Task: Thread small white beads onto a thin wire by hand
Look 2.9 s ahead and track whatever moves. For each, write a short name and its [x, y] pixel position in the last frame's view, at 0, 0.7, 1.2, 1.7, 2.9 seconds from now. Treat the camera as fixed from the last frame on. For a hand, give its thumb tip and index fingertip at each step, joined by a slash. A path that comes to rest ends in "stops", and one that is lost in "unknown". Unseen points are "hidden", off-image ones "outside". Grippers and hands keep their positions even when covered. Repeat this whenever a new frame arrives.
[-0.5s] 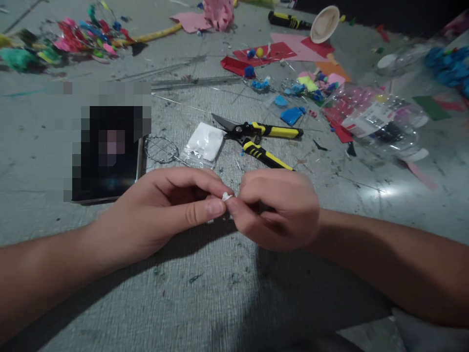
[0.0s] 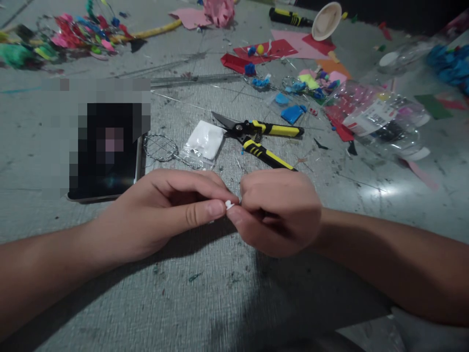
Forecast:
left hand: [233, 208]/[241, 208] [229, 205]/[227, 194] [231, 203]/[226, 198] [230, 204]/[228, 202] [231, 214]/[226, 213]
right hand: [229, 209]/[262, 233] [224, 200]/[243, 216] [225, 202]/[241, 217] [230, 204]/[239, 218] [230, 214]/[240, 227]

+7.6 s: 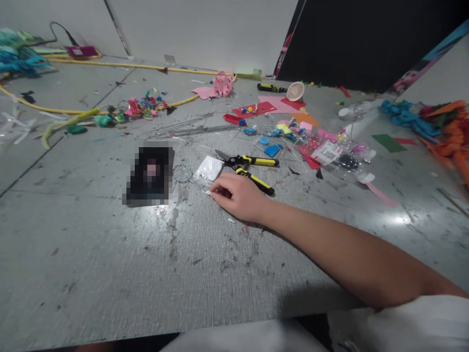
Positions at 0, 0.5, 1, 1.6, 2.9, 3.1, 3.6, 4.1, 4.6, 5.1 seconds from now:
small white bead: hidden hidden hidden hidden [220, 199] [206, 198] [207, 197] [209, 196] stops
tiny white bead: hidden hidden hidden hidden hidden hidden hidden hidden [214, 225] [212, 212]
right hand: [213, 195]/[213, 198] [216, 189]/[216, 192] [218, 189]/[218, 194] [218, 200]/[215, 204] [209, 206]/[221, 202] [215, 191]/[217, 200] [219, 188]/[212, 196] [220, 185]/[215, 192] [217, 187]/[221, 194] [211, 219]/[212, 216]

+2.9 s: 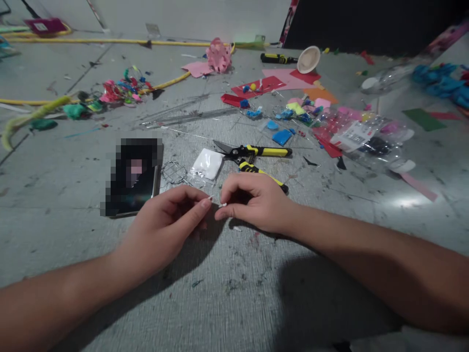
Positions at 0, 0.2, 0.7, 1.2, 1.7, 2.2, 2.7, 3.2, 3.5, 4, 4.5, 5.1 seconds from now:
small white bead: [222, 205] [204, 204] [205, 203] [207, 202] stops
tiny white bead: hidden hidden hidden hidden [216, 239] [212, 223] [213, 223] [214, 214] [216, 210] hidden hidden hidden
left hand: [216, 201]/[211, 211] [215, 207]/[203, 215] [213, 210]/[215, 210] [213, 212]/[221, 199] [216, 222]/[221, 226] [222, 227]/[214, 234] [219, 217]/[217, 229] [217, 218]/[218, 231] [218, 213]/[221, 222] [216, 214]/[214, 224] [207, 194]/[206, 204] [210, 203]/[206, 215]
right hand: [208, 216]/[224, 208] [215, 195]/[219, 205] [220, 190]/[212, 199] [221, 186]/[216, 195] [218, 190]/[223, 198] [210, 237]/[212, 230] [218, 229]/[214, 230] [217, 220]/[216, 221] [218, 215]/[215, 216] [219, 216]/[214, 219] [221, 191]/[227, 195] [221, 191]/[220, 192]

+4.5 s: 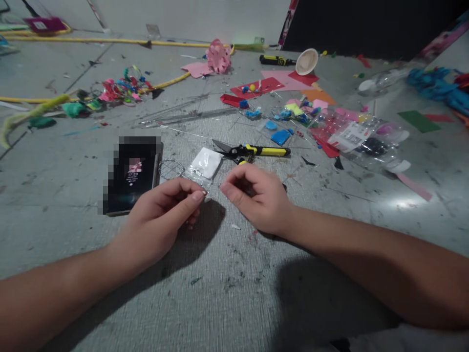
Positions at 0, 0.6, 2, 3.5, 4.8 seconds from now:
left hand: [206, 193]/[204, 202] [209, 201]/[204, 213] [206, 205]/[209, 206] [200, 202]/[214, 200] [220, 217]/[214, 227]
right hand: [219, 190]/[225, 193] [220, 190]/[219, 191] [216, 191]/[212, 192] [215, 186]/[217, 195] [211, 229]/[205, 229]

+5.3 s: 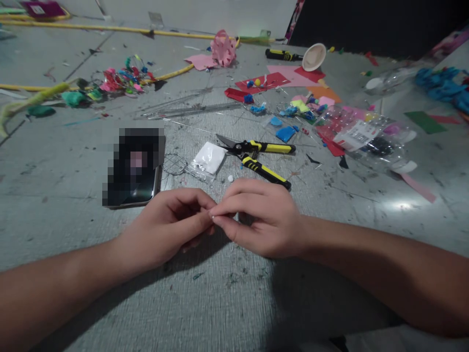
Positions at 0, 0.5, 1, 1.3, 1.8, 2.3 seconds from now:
left hand: [223, 213]/[217, 224] [224, 224]/[208, 230] [225, 228]/[228, 229] [236, 230]/[243, 217] [236, 193]/[233, 198] [225, 186]/[222, 194]
right hand: [217, 219]/[211, 220] [208, 229]/[214, 217] [225, 194]/[229, 202] [225, 178]/[224, 186] [248, 164]/[241, 175] [231, 205]/[214, 192]

